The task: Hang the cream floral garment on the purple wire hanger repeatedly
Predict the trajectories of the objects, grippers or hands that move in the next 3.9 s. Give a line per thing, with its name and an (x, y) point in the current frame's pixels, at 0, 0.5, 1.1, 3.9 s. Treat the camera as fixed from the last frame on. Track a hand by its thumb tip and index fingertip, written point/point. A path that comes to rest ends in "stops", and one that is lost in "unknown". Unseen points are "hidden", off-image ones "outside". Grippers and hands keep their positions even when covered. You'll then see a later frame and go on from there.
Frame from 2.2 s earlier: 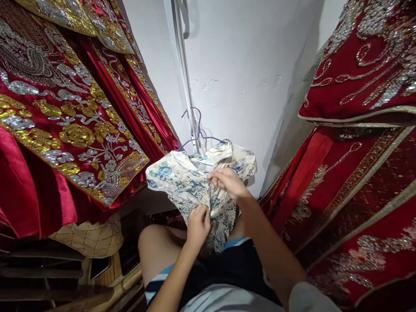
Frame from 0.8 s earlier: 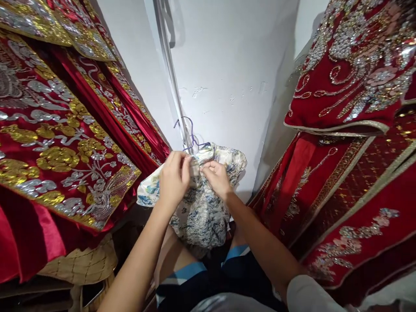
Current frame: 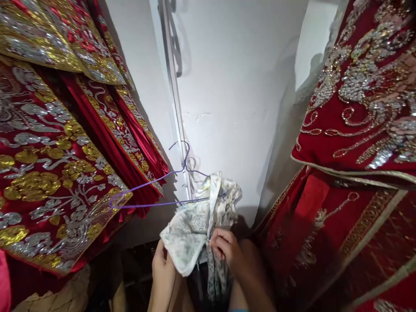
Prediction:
cream floral garment: (200, 224) (213, 281) (203, 265) (194, 233)
left hand: (176, 240)/(174, 241) (199, 260)/(202, 264) (190, 274)/(176, 288) (142, 205)/(142, 203)
right hand: (212, 240)/(214, 247) (221, 248)/(217, 264) (217, 229)/(223, 226) (246, 183)/(238, 189)

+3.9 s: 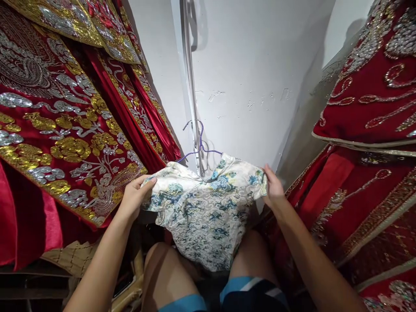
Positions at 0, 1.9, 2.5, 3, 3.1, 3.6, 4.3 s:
cream floral garment: (205, 206) (192, 211) (188, 210) (195, 204) (202, 203) (193, 200) (194, 201)
left hand: (158, 178)/(157, 178) (191, 241)/(187, 224) (195, 240)/(190, 226) (202, 236)/(198, 229) (208, 232)/(208, 238) (204, 225)/(205, 228) (157, 161)/(161, 160)
right hand: (258, 162)/(249, 170) (210, 223)/(209, 235) (211, 221)/(214, 234) (206, 227)/(209, 239) (201, 225)/(205, 236) (198, 163)/(198, 170) (195, 185)/(200, 192)

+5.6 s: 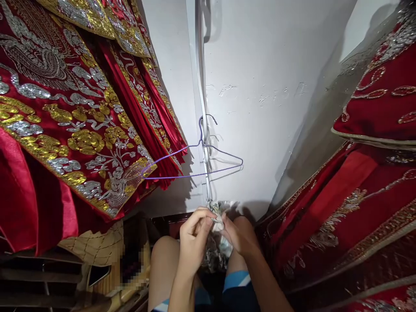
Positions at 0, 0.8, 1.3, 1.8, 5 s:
cream floral garment: (218, 236) (202, 221) (203, 217) (207, 218) (202, 205)
purple wire hanger: (197, 160) (197, 160) (197, 160) (216, 162) (208, 158)
left hand: (210, 216)/(213, 220) (172, 215)/(165, 228) (171, 202)/(155, 214) (179, 176)/(179, 171) (204, 223)/(201, 218)

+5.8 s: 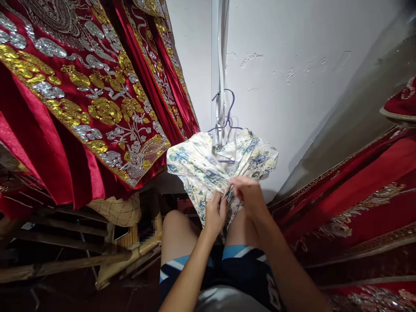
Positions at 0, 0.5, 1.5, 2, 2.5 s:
cream floral garment: (220, 173) (217, 174) (211, 179) (231, 187) (231, 224)
left hand: (224, 199)/(225, 205) (224, 191)/(223, 191) (153, 150)/(161, 154) (196, 181)/(198, 183) (229, 190)/(231, 191)
right hand: (230, 179)/(229, 186) (232, 138)/(229, 145) (223, 189)/(226, 198) (234, 198)/(237, 206) (225, 208)/(224, 208)

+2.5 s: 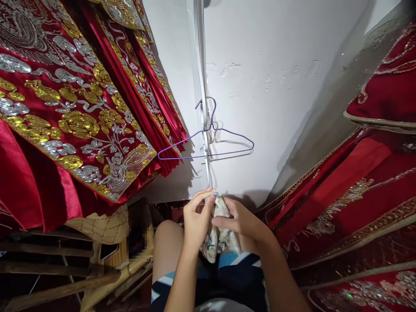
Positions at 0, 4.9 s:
cream floral garment: (220, 232) (193, 195)

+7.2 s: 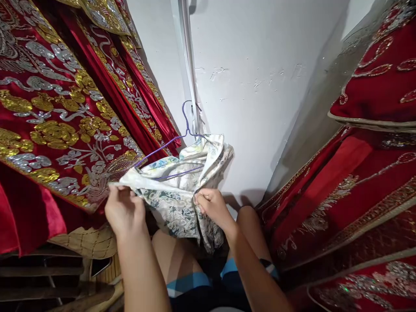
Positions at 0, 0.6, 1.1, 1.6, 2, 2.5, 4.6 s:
cream floral garment: (185, 195) (217, 197) (221, 227) (193, 212) (190, 203) (182, 203) (207, 182)
purple wire hanger: (183, 149) (183, 149) (183, 149) (183, 149) (183, 149) (199, 149) (163, 140)
left hand: (116, 181)/(120, 188) (198, 198)/(203, 203) (210, 211)/(218, 211) (160, 205)/(161, 207) (158, 170)/(161, 178) (158, 149)/(165, 155) (158, 159)/(160, 166)
right hand: (197, 198)/(198, 206) (220, 196)/(219, 206) (216, 215)/(214, 210) (209, 167)/(206, 168) (217, 171)/(224, 175) (209, 177)/(217, 180) (259, 129)/(229, 142)

